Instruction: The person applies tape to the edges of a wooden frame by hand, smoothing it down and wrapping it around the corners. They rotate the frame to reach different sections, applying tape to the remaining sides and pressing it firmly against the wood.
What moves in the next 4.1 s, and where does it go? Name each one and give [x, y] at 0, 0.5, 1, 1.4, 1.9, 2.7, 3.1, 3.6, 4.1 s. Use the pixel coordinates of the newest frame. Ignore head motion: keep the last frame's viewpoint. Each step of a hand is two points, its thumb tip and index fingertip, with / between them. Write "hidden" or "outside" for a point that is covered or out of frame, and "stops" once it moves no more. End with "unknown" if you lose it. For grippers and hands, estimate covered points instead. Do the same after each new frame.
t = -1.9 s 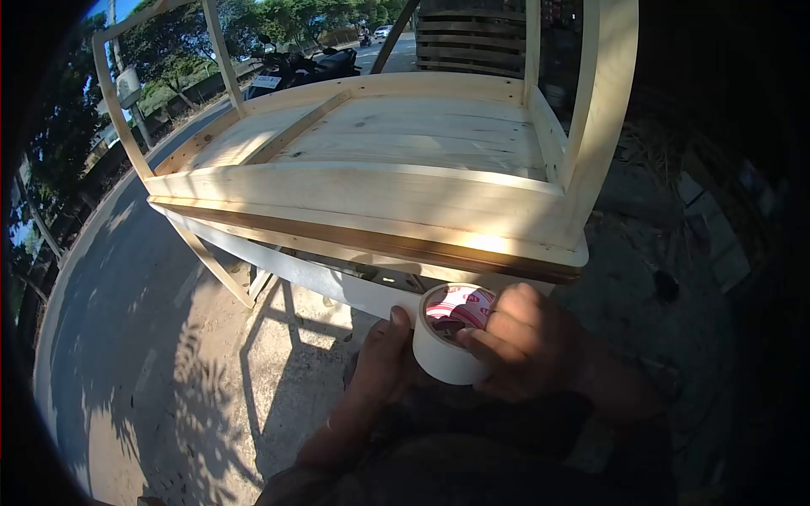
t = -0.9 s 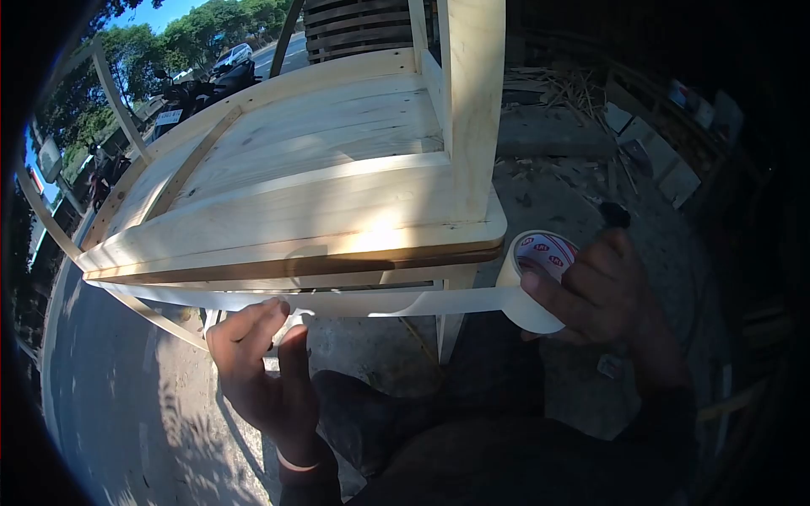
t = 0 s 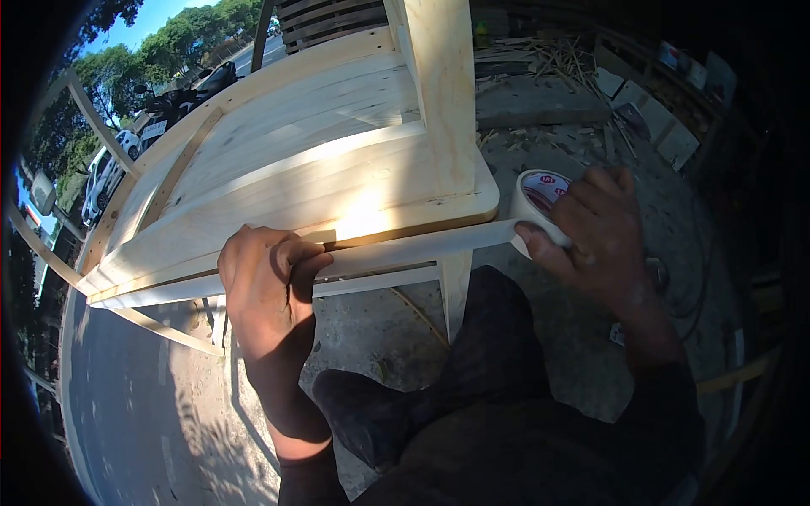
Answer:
roll of white masking tape: [542, 211] [535, 204] [539, 194] [547, 182] [551, 181] [558, 190] [555, 187] [535, 203] [537, 193]
left hand: [315, 253]/[302, 250] [314, 246]/[304, 246] [293, 254]/[263, 246] [149, 304]/[157, 293] [149, 305]/[153, 296] [150, 305]/[159, 290] [152, 299]/[159, 287] stops
right hand: [524, 233]/[556, 217] [521, 218]/[546, 199] [543, 199]/[560, 178] [558, 187]/[576, 153] [555, 191]/[572, 158] [556, 200]/[575, 179] [559, 192]/[572, 164] [523, 221]/[541, 190] [529, 213]/[547, 189]

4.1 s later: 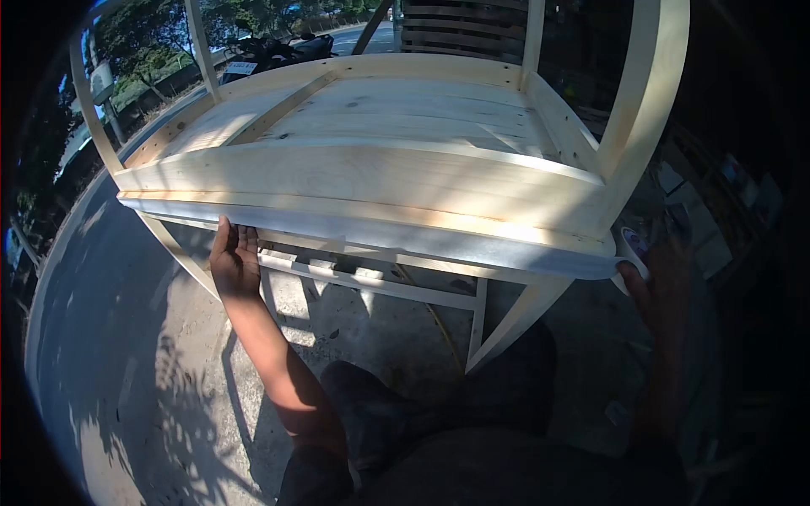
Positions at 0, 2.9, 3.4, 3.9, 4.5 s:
roll of white masking tape: [633, 257] hidden hidden hidden [654, 255]

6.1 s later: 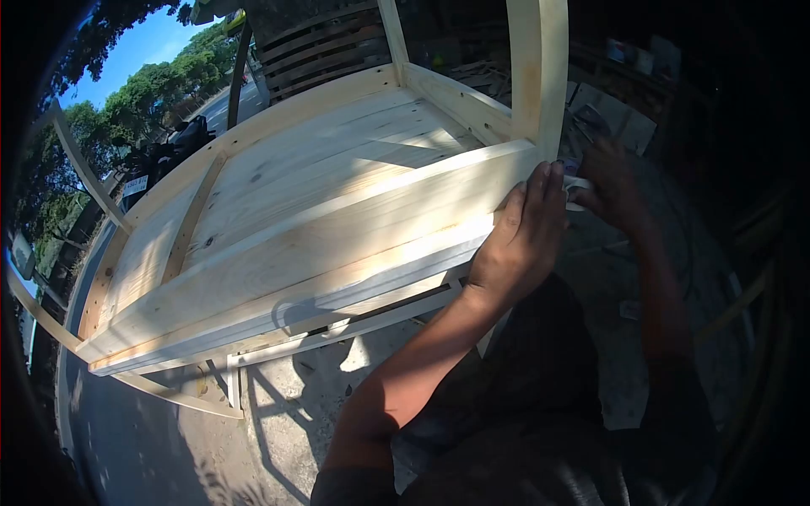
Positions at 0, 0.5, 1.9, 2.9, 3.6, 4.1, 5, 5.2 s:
roll of white masking tape: [573, 185] [564, 174] [540, 140] [478, 105] [516, 92] [470, 95] [464, 102] [466, 105]
left hand: [551, 228]/[548, 188] [356, 281]/[373, 256] [567, 232]/[523, 213] [569, 223]/[514, 245] unknown
right hand: [566, 203]/[579, 178] [566, 205]/[581, 178] [549, 141]/[553, 132] [474, 106]/[488, 108] [524, 94]/[504, 92] [475, 105]/[467, 94] [461, 106]/[463, 99] [461, 106]/[464, 100]

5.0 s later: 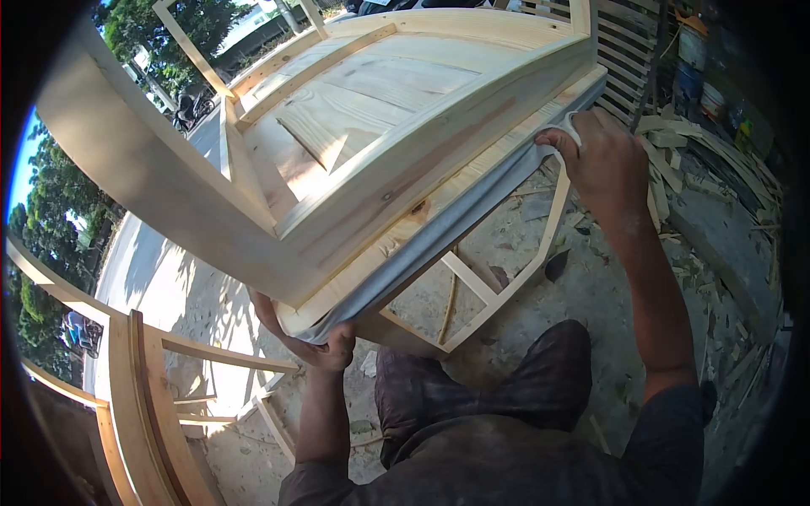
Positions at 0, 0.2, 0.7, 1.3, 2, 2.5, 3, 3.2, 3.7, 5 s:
roll of white masking tape: [567, 134] [565, 141] [564, 142] [575, 134] [593, 146] [594, 147] [578, 177] [605, 154] [561, 369] [525, 411]
left hand: [351, 331]/[248, 281] [367, 323]/[249, 282] [410, 336]/[365, 293] [550, 167]/[550, 118] [559, 131]/[547, 125] [557, 130]/[550, 124] [558, 134]/[551, 125] [565, 133]/[558, 118] [622, 186]/[627, 149] [338, 335]/[312, 291]
right hand: [541, 135]/[579, 131] [542, 133]/[578, 132] [546, 134]/[575, 130] [565, 139]/[578, 129] [571, 134]/[572, 126] [574, 133]/[570, 127] [573, 127]/[566, 125] [601, 149]/[606, 145] [530, 371]/[540, 357] [472, 146]/[499, 118]

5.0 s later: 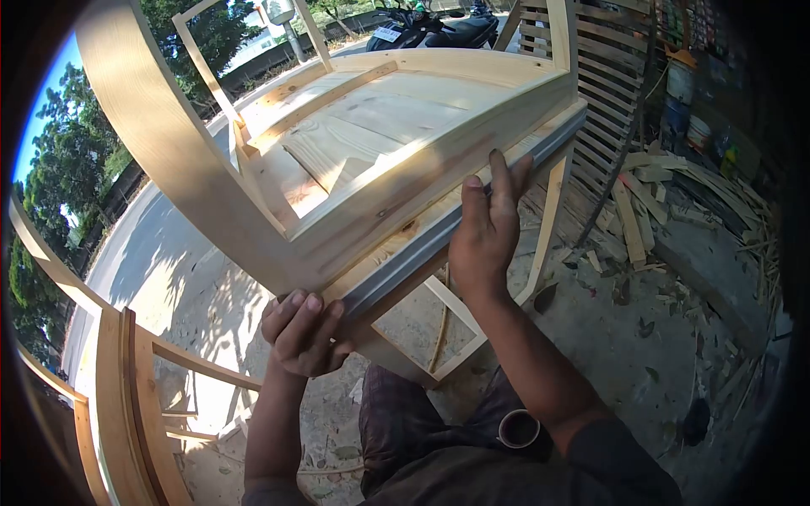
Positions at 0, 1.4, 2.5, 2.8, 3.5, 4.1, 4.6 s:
roll of white masking tape: [520, 431] [520, 431] [520, 431] [532, 436] [93, 378] [210, 112] [308, 105]
left hand: [348, 340]/[328, 298] [329, 326]/[339, 331] [244, 276]/[247, 237] [233, 192]/[242, 184] [256, 260]/[297, 264] [236, 156]/[252, 153] [233, 131]/[242, 131]
right hand: [475, 178]/[497, 155] [449, 233]/[453, 204] [515, 367]/[513, 349] [536, 442]/[546, 421] [188, 357]/[262, 349] [237, 107]/[244, 110] [319, 106]/[343, 107]

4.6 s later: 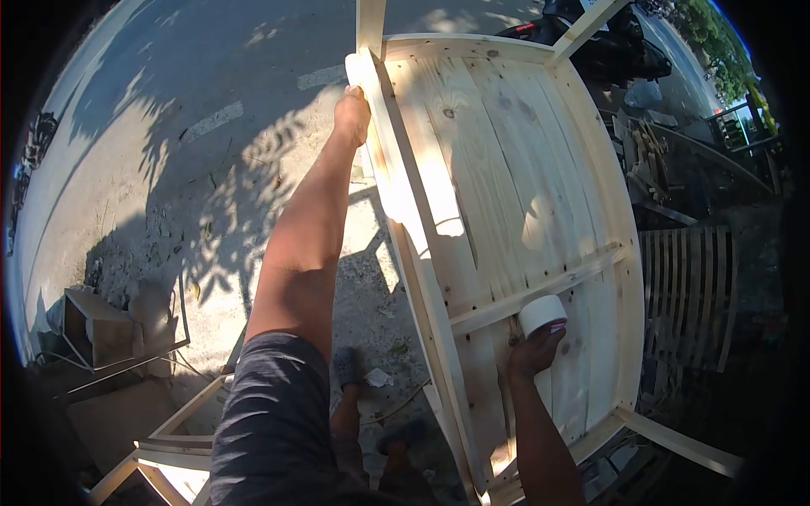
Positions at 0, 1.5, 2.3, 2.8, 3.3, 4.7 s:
roll of white masking tape: [543, 318] [541, 320] [535, 324] [540, 322] [545, 314] [300, 194]
left hand: [352, 83]/[368, 86] [380, 191]/[375, 176] [465, 473]/[449, 451] [414, 301]/[399, 281] [343, 70]/[364, 74] [504, 53]/[500, 67]
right hand: [548, 324]/[559, 326] [519, 327]/[553, 316] [541, 319]/[552, 322] [518, 325]/[550, 312] [516, 321]/[547, 314] [268, 219]/[277, 246]

